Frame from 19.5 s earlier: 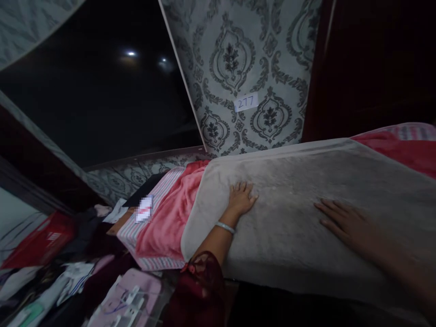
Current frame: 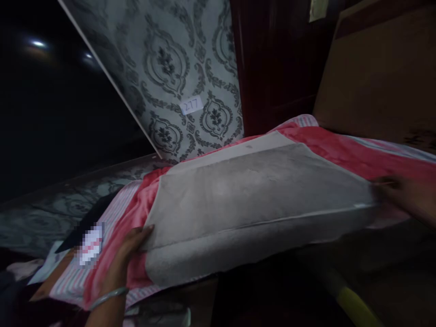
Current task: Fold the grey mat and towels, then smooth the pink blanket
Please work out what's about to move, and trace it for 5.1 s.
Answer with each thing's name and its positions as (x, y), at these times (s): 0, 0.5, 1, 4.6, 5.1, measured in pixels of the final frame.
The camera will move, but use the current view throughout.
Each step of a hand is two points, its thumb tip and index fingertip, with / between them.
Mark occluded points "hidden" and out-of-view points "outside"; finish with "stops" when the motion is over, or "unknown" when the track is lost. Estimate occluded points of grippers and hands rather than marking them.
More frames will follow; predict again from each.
grey plush mat: (249, 200) (237, 201) (237, 193) (237, 188) (237, 188)
left hand: (151, 224)/(146, 231) (158, 197)/(156, 202) (162, 179)/(161, 183) (197, 187)/(197, 179) (217, 205)/(215, 190)
right hand: (361, 175)/(363, 179) (271, 173)/(269, 167) (274, 157)/(275, 152) (266, 171)/(252, 179) unknown

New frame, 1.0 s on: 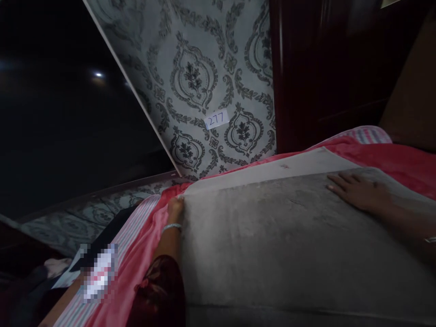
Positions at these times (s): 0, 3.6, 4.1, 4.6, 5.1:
left hand: (181, 198)/(179, 203) (221, 216)/(220, 204) (251, 256)/(246, 229) (266, 268)/(262, 241) (293, 293)/(295, 267)
right hand: (329, 185)/(327, 176) (391, 260)/(332, 250) unknown

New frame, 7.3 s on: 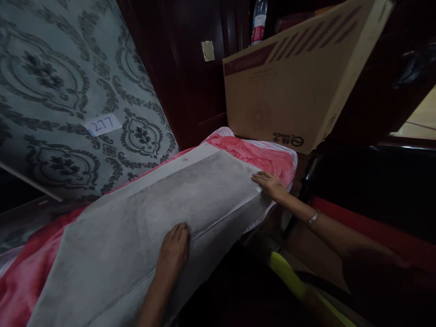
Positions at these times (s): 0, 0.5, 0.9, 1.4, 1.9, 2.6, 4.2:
left hand: (183, 236)/(189, 230) (184, 243)/(192, 235) (168, 262)/(163, 240) (145, 275)/(142, 258) (101, 306)/(84, 298) (141, 241)/(137, 229) (148, 201)/(145, 195)
right hand: (261, 182)/(251, 178) (272, 192)/(258, 185) (244, 192)/(236, 183) unknown

